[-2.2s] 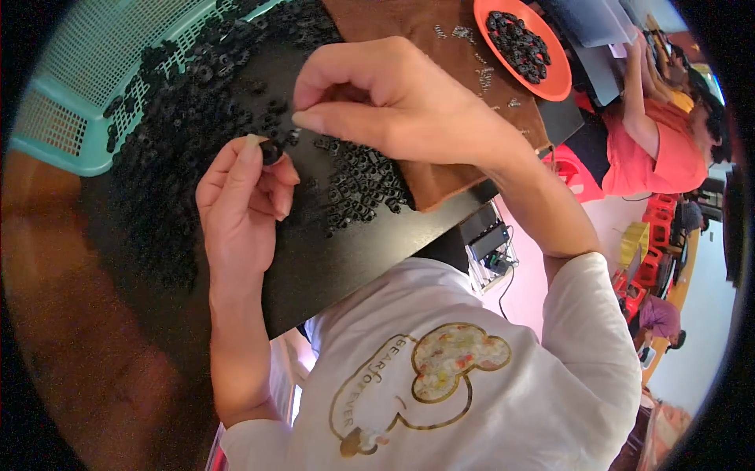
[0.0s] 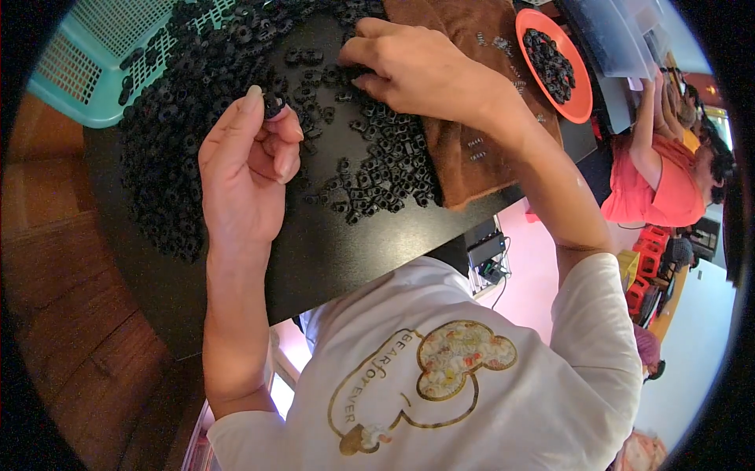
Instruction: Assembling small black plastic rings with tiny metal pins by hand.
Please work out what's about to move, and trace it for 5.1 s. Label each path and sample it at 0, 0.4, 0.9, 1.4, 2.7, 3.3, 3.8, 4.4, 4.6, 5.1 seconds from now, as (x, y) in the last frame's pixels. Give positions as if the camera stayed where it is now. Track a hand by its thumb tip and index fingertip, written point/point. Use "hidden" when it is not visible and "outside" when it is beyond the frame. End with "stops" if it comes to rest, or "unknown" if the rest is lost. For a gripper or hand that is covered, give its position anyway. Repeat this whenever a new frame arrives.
black plastic ring: hidden (273, 105) (277, 107) (282, 108) (298, 110) (315, 115) (327, 124) (337, 136) (337, 132) (335, 124)
small black plastic insert: hidden hidden (338, 79) (347, 82) (313, 103) (326, 104) (335, 114) (338, 122) (338, 117) hidden
right hand: (369, 75)/(357, 63) (361, 80)/(349, 69) (357, 88)/(349, 70) (363, 94)/(353, 75) (328, 110)/(326, 100) (341, 111)/(339, 104) (350, 115)/(355, 117) (353, 128)/(359, 132) (351, 121)/(356, 126) (343, 145)/(341, 100)

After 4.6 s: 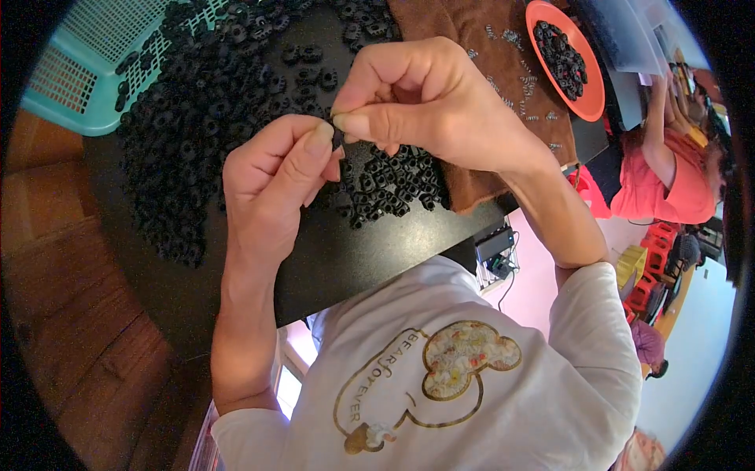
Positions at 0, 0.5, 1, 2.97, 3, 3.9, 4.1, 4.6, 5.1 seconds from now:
black plastic ring: (310, 54) (310, 54) (310, 54) (310, 42) (311, 43) (289, 130) (287, 133) (310, 128) (333, 134)
left hand: (322, 133)/(339, 144) (312, 125)/(337, 133) (311, 127)/(338, 129) (238, 103)/(277, 111) (237, 103)/(276, 111) (255, 110)/(295, 117) (253, 108)/(295, 117) (280, 123)/(312, 124) (303, 127)/(332, 129)
right hand: (348, 125)/(354, 130) (341, 151)/(336, 103) (342, 151)/(357, 107) (324, 52)/(333, 36) (326, 53)/(335, 36) (317, 139)/(304, 109) (312, 156)/(289, 116) (489, 110)/(487, 92) (550, 129)/(541, 110)

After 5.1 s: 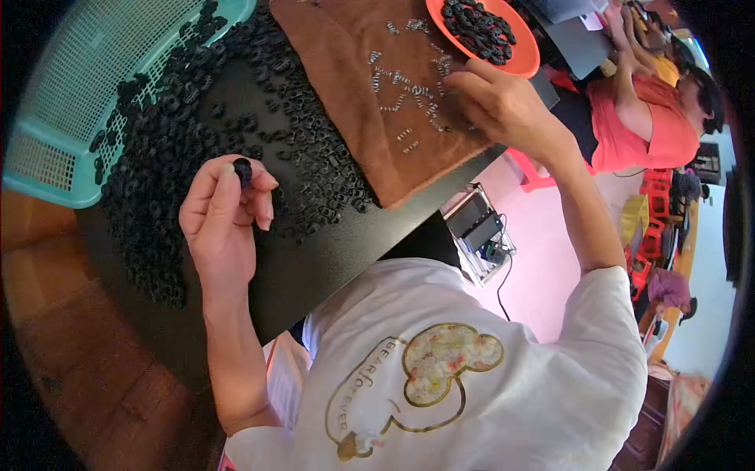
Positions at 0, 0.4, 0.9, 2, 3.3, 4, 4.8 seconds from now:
black plastic ring: (242, 171) (239, 171) (235, 174) (201, 165) (196, 162) (220, 162) (230, 163)
tiny metal spring: hidden (305, 151) (227, 168) hidden hidden hidden hidden
small black plastic insert: hidden hidden hidden hidden (243, 118) (214, 148) (223, 156)
left hand: (224, 170)/(249, 165) (219, 173)/(244, 170) (211, 175)/(243, 176) (183, 171)/(207, 165) (178, 168)/(205, 165) (200, 165)/(228, 162) (210, 163)/(235, 161)
right hand: (475, 102)/(458, 86) (315, 138)/(314, 131) (236, 160)/(238, 154) (257, 87)/(259, 78) (269, 117)/(261, 108) (224, 147)/(229, 144) (234, 156)/(242, 152)

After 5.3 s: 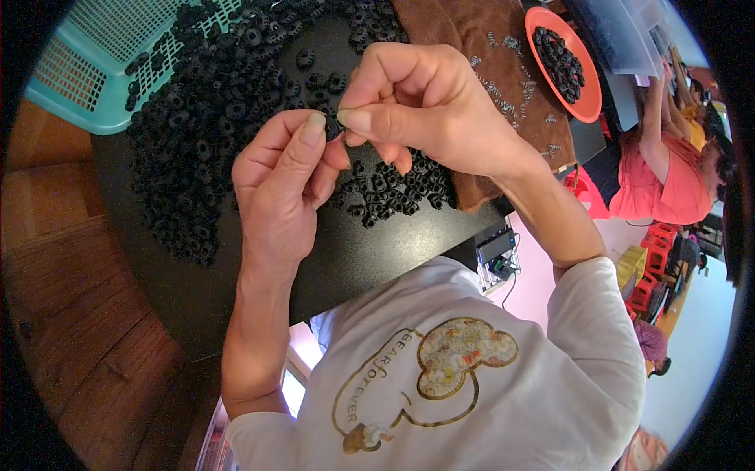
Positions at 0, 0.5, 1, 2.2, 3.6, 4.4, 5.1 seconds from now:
black plastic ring: (332, 126) (331, 117) (359, 136) (347, 135) (560, 47) hidden hidden
black plastic ring: (306, 58) (306, 58) (306, 58) (306, 58) (306, 58) (311, 55) (335, 117)
left hand: (307, 124)/(329, 123) (312, 117)/(337, 125) (340, 136)/(366, 147) (332, 135)/(354, 133) (290, 119)/(330, 120) (306, 117)/(334, 124) (333, 130)/(339, 115)
right hand: (353, 122)/(362, 126) (346, 112)/(352, 120) (362, 175)/(398, 127) (352, 164)/(383, 137) (570, 53)/(565, 41) (320, 65)/(324, 45) (422, 124)/(403, 88)

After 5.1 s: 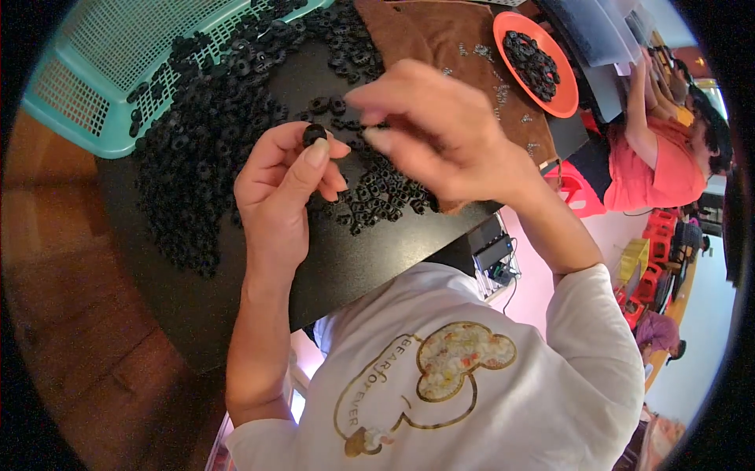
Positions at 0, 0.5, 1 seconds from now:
right hand: (388, 133)/(367, 103) (526, 107)/(523, 97) (506, 115)/(504, 105)

